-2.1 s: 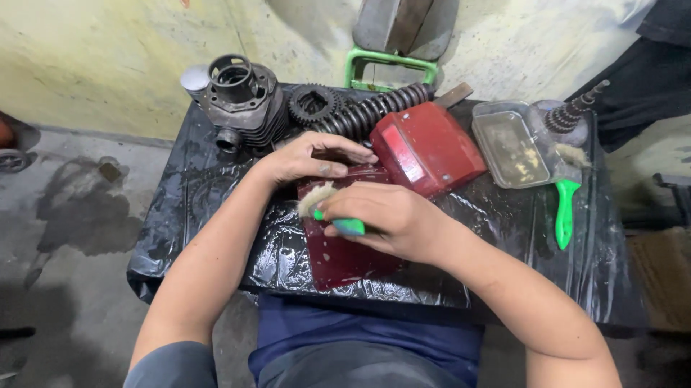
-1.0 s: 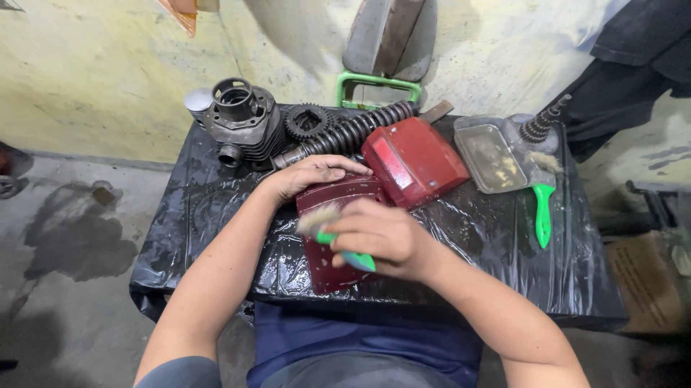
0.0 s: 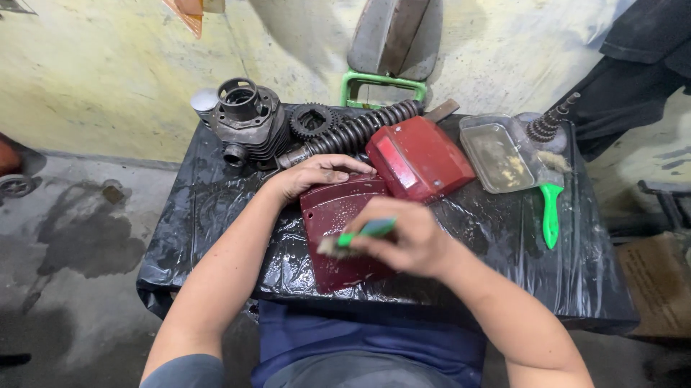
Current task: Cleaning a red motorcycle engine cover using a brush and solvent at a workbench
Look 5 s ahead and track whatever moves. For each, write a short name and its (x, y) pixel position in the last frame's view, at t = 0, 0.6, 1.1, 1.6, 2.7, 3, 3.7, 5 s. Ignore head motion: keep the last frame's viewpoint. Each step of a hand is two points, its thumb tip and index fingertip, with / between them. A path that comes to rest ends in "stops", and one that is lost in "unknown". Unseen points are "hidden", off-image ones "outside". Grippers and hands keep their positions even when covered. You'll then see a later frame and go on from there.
green-handled paintbrush: (354, 237) (380, 231) (391, 183) (390, 196) (390, 205) (394, 206) (398, 198) (423, 190)
left hand: (348, 178)/(372, 168) (343, 191)/(371, 169) (344, 186)/(371, 165) (342, 198)/(370, 166) (347, 166)/(373, 168) (349, 168)/(374, 170) (346, 170)/(368, 172) (348, 174)/(370, 175)
right hand: (346, 242)/(346, 232) (375, 224)/(373, 215) (390, 185)/(391, 177) (395, 186)/(392, 181) (387, 212)/(383, 204) (384, 212)/(383, 205) (391, 204)/(389, 195) (413, 194)/(414, 186)

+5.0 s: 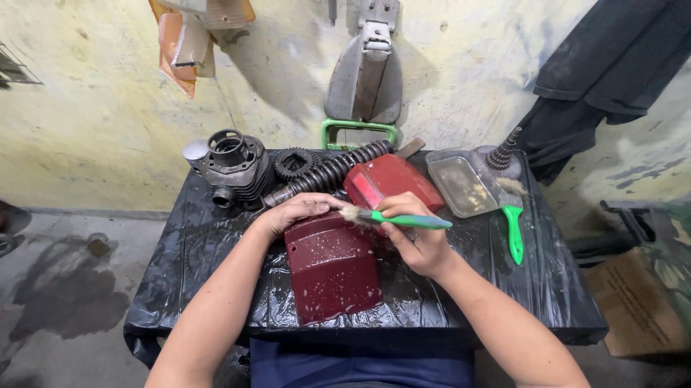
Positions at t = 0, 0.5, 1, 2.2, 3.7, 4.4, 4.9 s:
green-handled paintbrush: (391, 218) (369, 243) (369, 252) (342, 275) (383, 238) (386, 217) (369, 289)
left hand: (327, 209)/(348, 209) (329, 209)/(351, 209) (329, 228)/(352, 206) stops
right hand: (382, 222)/(383, 214) (366, 247)/(362, 240) (361, 262)/(360, 255) (335, 284)/(333, 280) (376, 245)/(374, 242) (380, 225)/(378, 219) (364, 300)/(362, 298)

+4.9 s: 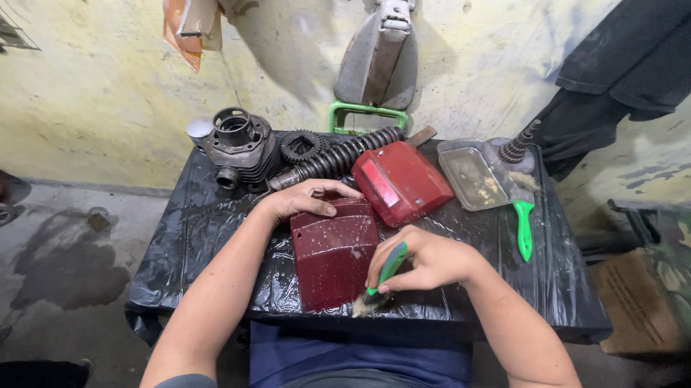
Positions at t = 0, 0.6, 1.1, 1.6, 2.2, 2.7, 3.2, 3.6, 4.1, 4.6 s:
green-handled paintbrush: (379, 280) (387, 228) (393, 222) (389, 212) (356, 268) (396, 211) (344, 274) (376, 232) (344, 293) (400, 232)
left hand: (336, 219)/(361, 198) (337, 215)/(360, 196) (336, 217)/(360, 197) (340, 193)/(362, 192) (338, 212)/(361, 196) (334, 175)/(362, 197) (337, 184)/(362, 198) stops
right hand: (373, 291)/(372, 289) (377, 237)/(374, 235) (388, 225)/(385, 220) (378, 218)/(379, 213) (353, 279)/(348, 276) (387, 213)/(386, 210) (342, 280)/(335, 282) (366, 241)/(365, 234) (350, 303)/(336, 304) (387, 242)/(386, 254)

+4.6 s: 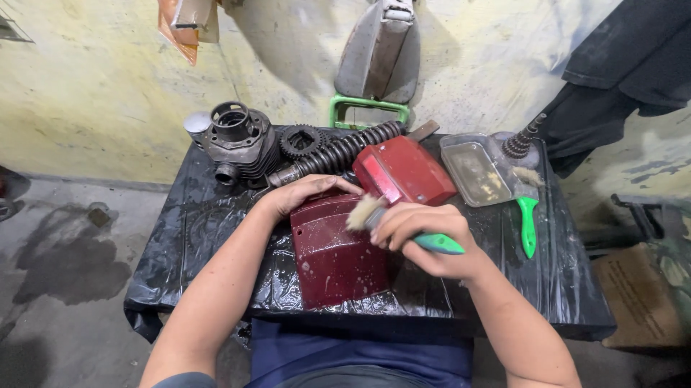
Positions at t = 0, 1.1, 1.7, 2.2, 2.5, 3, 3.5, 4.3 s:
green-handled paintbrush: (403, 230) (394, 245) (384, 262) (380, 270) (382, 232) (348, 285) (349, 262) (362, 232)
left hand: (338, 179)/(361, 190) (341, 184)/(363, 194) stops
right hand: (390, 240)/(389, 252) (398, 244)/(385, 246) (382, 259)/(370, 260) (373, 264)/(363, 269) (404, 228)/(393, 246) (344, 290)/(344, 301) (358, 285)/(347, 266) (369, 239)/(359, 236)

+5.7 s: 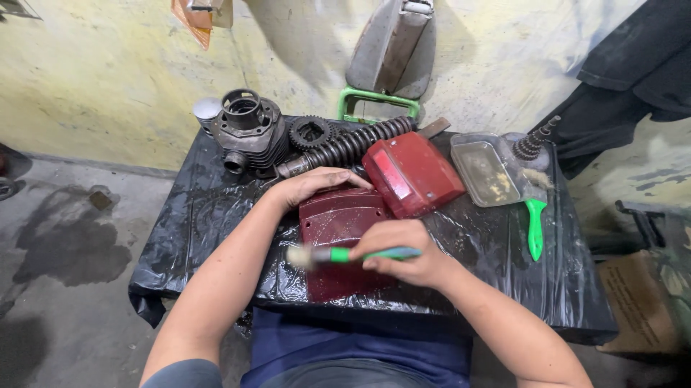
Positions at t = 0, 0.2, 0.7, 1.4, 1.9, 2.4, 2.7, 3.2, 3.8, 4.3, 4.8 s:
green-handled paintbrush: (350, 254) (351, 291) (356, 231) (363, 252) (406, 212) (372, 277) (371, 218) (375, 275) (383, 244) (386, 256) (408, 241)
right hand: (362, 265)/(351, 258) (353, 291)/(346, 292) (365, 245)/(355, 234) (374, 256)/(364, 254) (420, 211)/(402, 208) (381, 269)/(371, 271) (381, 231)/(375, 217) (379, 282)/(376, 272) (377, 255)/(377, 251) (386, 256)/(381, 254) (404, 232)/(404, 234)

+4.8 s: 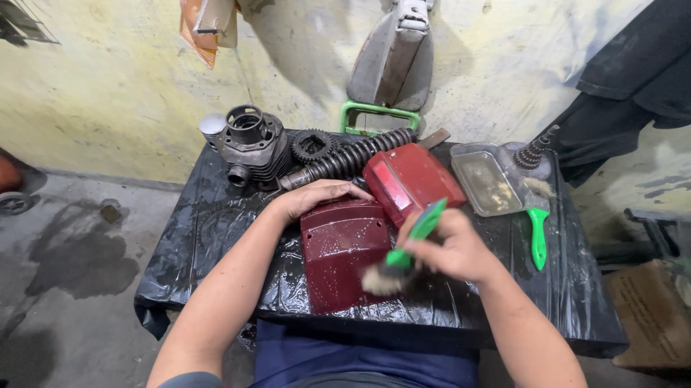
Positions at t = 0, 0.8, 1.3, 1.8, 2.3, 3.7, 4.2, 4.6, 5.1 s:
green-handled paintbrush: (404, 253) (364, 285) (370, 284) (392, 237) (399, 240) (372, 262) (350, 298) (375, 234) (381, 251)
left hand: (354, 192)/(374, 200) (355, 192)/(374, 201) (354, 191)/(374, 200) (353, 193)/(373, 200) (354, 194)/(372, 202) (354, 194)/(374, 202) (354, 193)/(373, 200) (352, 194)/(373, 199) (343, 224)/(370, 197)
right hand: (400, 244)/(399, 247) (365, 288)/(362, 284) (361, 284)/(362, 276) (394, 238)/(388, 233) (406, 234)/(395, 234) (376, 264)/(369, 260) (353, 299)/(346, 294) (373, 243)/(371, 234) (382, 248)/(378, 244)

